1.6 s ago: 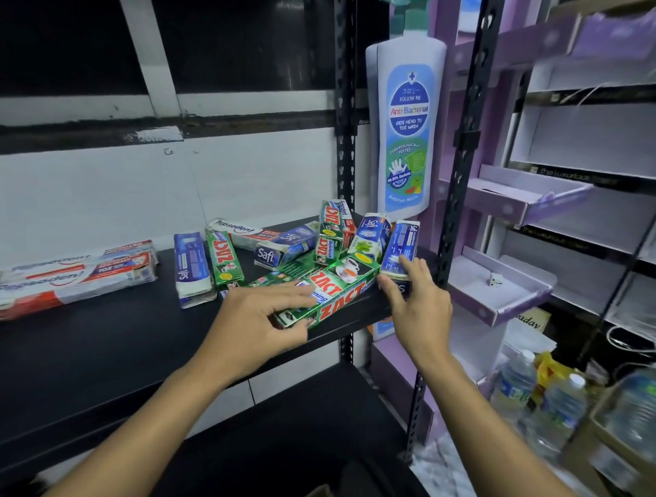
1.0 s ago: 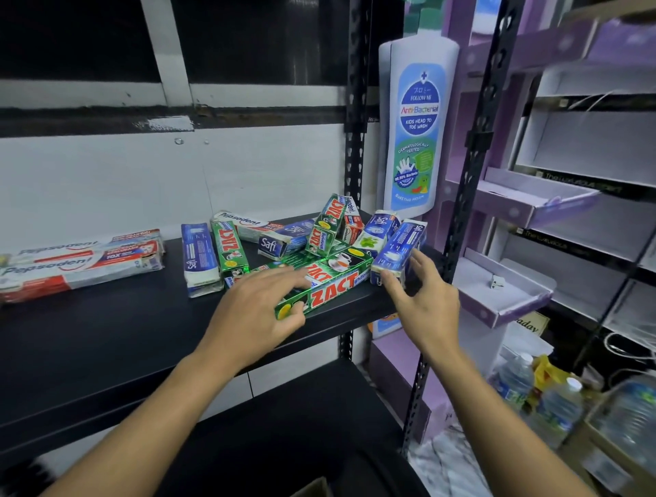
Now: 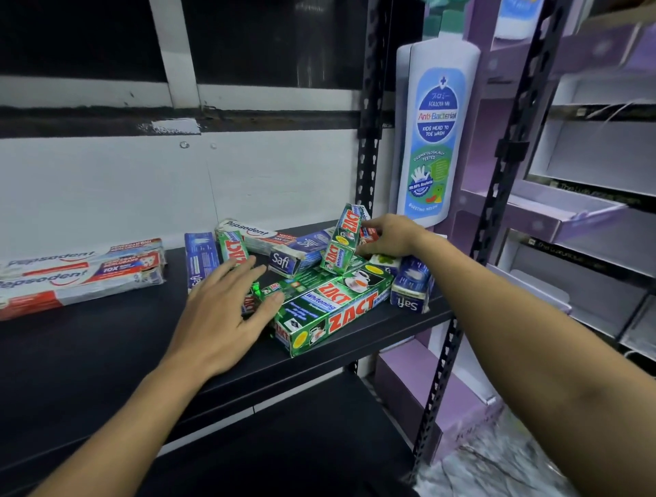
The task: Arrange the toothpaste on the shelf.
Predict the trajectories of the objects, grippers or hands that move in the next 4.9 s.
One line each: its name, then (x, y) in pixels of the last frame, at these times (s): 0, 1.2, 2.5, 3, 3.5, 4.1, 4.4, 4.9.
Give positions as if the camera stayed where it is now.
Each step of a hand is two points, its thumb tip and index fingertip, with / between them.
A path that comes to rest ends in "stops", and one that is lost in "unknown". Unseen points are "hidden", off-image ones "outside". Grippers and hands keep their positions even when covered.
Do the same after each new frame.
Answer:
white and red Pepsodent toothpaste box: (366, 225) (394, 194) (51, 357) (60, 319) (61, 307) (77, 305) (78, 304) (56, 310)
left hand: (279, 292)/(266, 260) (277, 291)/(265, 255) outside outside outside outside outside outside
right hand: (351, 250)/(361, 223) (415, 203)/(414, 183) (98, 355)/(95, 318) (110, 322)/(114, 294) (111, 315)/(105, 273) (122, 306)/(152, 250) (129, 302)/(156, 245) (104, 309)/(117, 265)

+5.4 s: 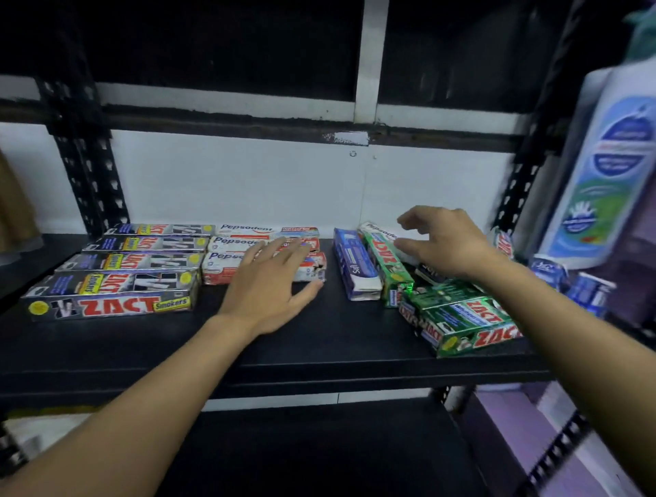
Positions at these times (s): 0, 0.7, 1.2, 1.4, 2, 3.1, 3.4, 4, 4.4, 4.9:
white and red Pepsodent toothpaste box: (384, 236) (396, 239) (400, 228) (395, 219) (273, 306) (267, 287) stops
left hand: (319, 280)/(308, 247) (318, 286)/(303, 249) (318, 284)/(303, 250) (318, 281)/(300, 245) (214, 269)/(198, 229) (135, 276)/(101, 262) (135, 275)/(94, 260) (133, 276)/(99, 261) (134, 276)/(106, 262) (129, 272)/(109, 264)
right hand: (397, 242)/(400, 224) (397, 260)/(404, 235) (402, 232)/(408, 212) (406, 226)/(408, 210) (301, 317)/(294, 287) (298, 304)/(318, 263) (301, 295)/(331, 265) (301, 295)/(321, 265) stops

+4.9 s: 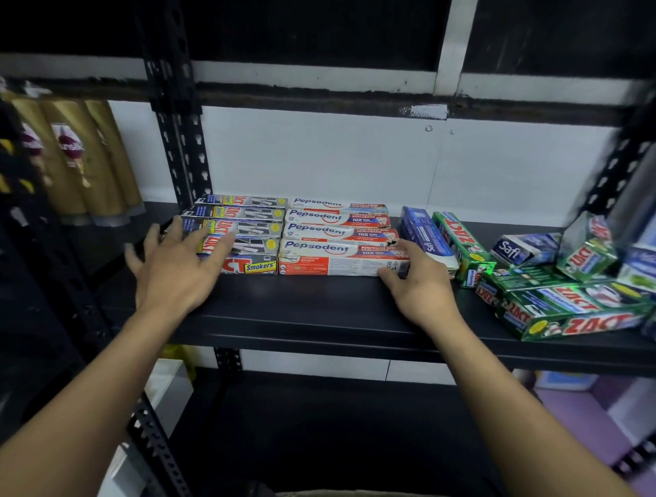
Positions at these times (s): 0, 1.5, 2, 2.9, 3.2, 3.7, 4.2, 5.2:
blue Safi toothpaste box: (527, 249) (527, 249) (527, 249) (514, 241) (487, 236) (475, 243) (489, 241) (500, 254)
green Zact toothpaste box: (462, 247) (483, 228) outside (631, 267) (584, 250) (562, 246) (567, 243) (586, 227)
green Zact toothpaste box: (576, 308) (576, 308) (576, 308) (576, 308) (533, 291) (556, 287) (559, 279) (594, 250)
green Zact toothpaste box: (531, 281) (531, 281) (531, 281) (531, 281) (516, 264) (519, 268) (529, 262) (557, 235)
green Zact toothpaste box: (586, 247) (586, 247) (586, 247) (586, 247) (536, 225) (535, 225) (530, 223) (523, 218)
left hand: (229, 235)/(207, 229) (461, 282)/(452, 258) (498, 261)/(494, 240) (513, 244)/(501, 222) (486, 240)/(467, 226) (483, 271)/(470, 228) (504, 265)/(485, 239) (497, 279)/(482, 243)
right hand: (383, 268)/(397, 240) (494, 231)/(502, 211) outside (584, 300)/(631, 271) (557, 281)/(593, 254) (501, 296)/(553, 247) (506, 287)/(569, 244) (516, 253)/(500, 229)

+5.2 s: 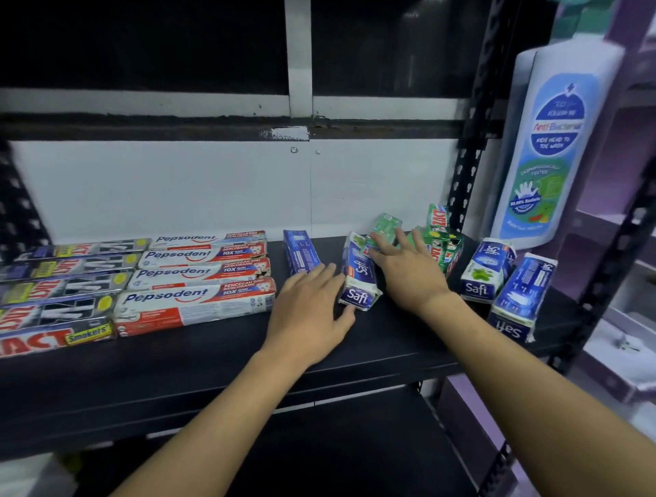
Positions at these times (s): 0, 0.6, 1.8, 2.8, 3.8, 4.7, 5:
blue Safi toothpaste box: (303, 256) (305, 262) (320, 291) (264, 341) (293, 210) (326, 240) (319, 239)
blue Safi toothpaste box: (359, 272) (359, 270) (389, 293) stops
green Zact toothpaste box: (443, 253) (434, 267) stops
left hand: (357, 298)/(344, 263) (339, 297)/(335, 267) (317, 303)/(322, 291) (238, 342)/(247, 312) (238, 281)/(228, 261) (243, 284)/(231, 269) (243, 284)/(231, 269)
right hand: (383, 266)/(369, 243) (353, 298)/(357, 280) (411, 318)/(412, 294) (283, 356)/(270, 285) (301, 223)/(309, 201) (323, 249)/(313, 233) (315, 250)/(305, 225)

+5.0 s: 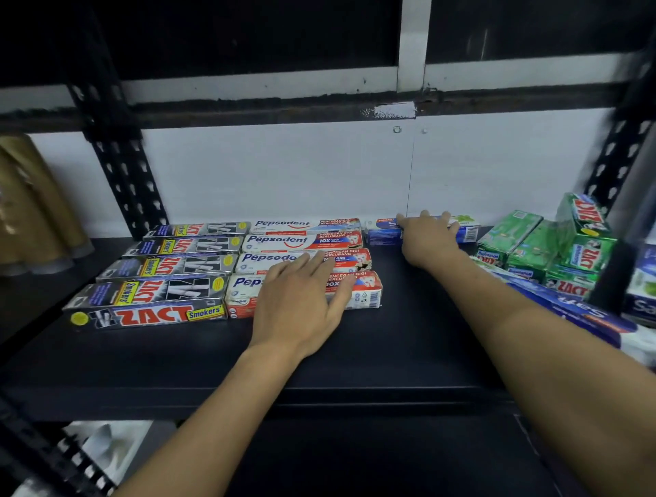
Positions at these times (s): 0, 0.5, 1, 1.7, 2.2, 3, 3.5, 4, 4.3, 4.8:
blue Safi toothpaste box: (564, 305) (564, 305) (564, 305) (560, 317) (530, 342) (456, 358) (456, 359) (451, 357) (448, 353) (445, 352)
left hand: (350, 276)/(332, 259) (354, 279)/(334, 256) (352, 279)/(332, 261) (356, 286)/(334, 269) (531, 371)/(491, 311) (379, 376)/(398, 328) (373, 374)/(384, 320) (363, 367)/(381, 321) stops
right hand: (414, 242)/(401, 214) (406, 239)/(397, 212) (412, 230)/(404, 201) (616, 363)/(628, 335) (554, 422)/(541, 369) (536, 341)/(525, 298) (530, 345)/(512, 306) (520, 332)/(506, 300) (513, 330)/(504, 294) (509, 327)/(507, 296)

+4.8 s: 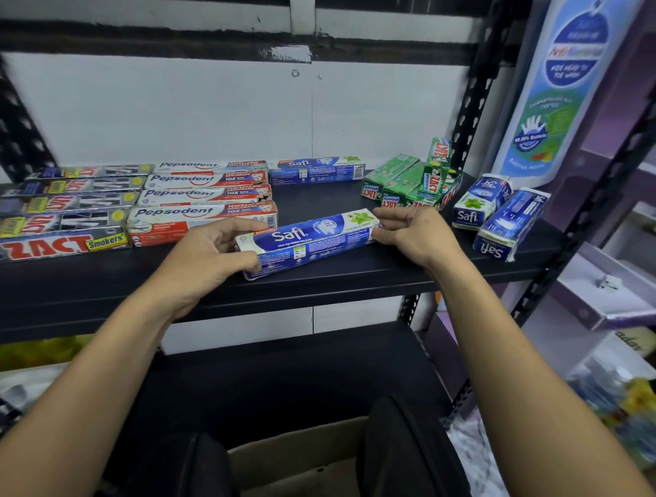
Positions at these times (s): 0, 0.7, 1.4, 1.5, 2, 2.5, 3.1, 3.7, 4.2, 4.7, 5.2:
blue Safi toothpaste box: (308, 242) (308, 241) (314, 232) (315, 226) (333, 192) (348, 185) (326, 189) (318, 177) (320, 177) (317, 176) (332, 170)
left hand: (257, 267)/(269, 228) (254, 269)/(268, 231) (301, 261)/(291, 218) (300, 241)/(288, 208) (338, 196)/(319, 174) (348, 204)/(327, 180) (264, 209)/(250, 186) (265, 211)/(248, 185) (266, 213)/(249, 185) (272, 219)/(251, 188) (353, 215)/(344, 203)
right hand: (371, 233)/(373, 212) (371, 236)/(370, 217) (368, 230)/(357, 204) (378, 203)/(362, 181) (377, 202)/(362, 192) (387, 194)/(374, 177) (336, 195)/(341, 174) (318, 186)/(325, 167) (322, 185)/(327, 164) (341, 181)/(332, 166) (458, 210)/(442, 185)

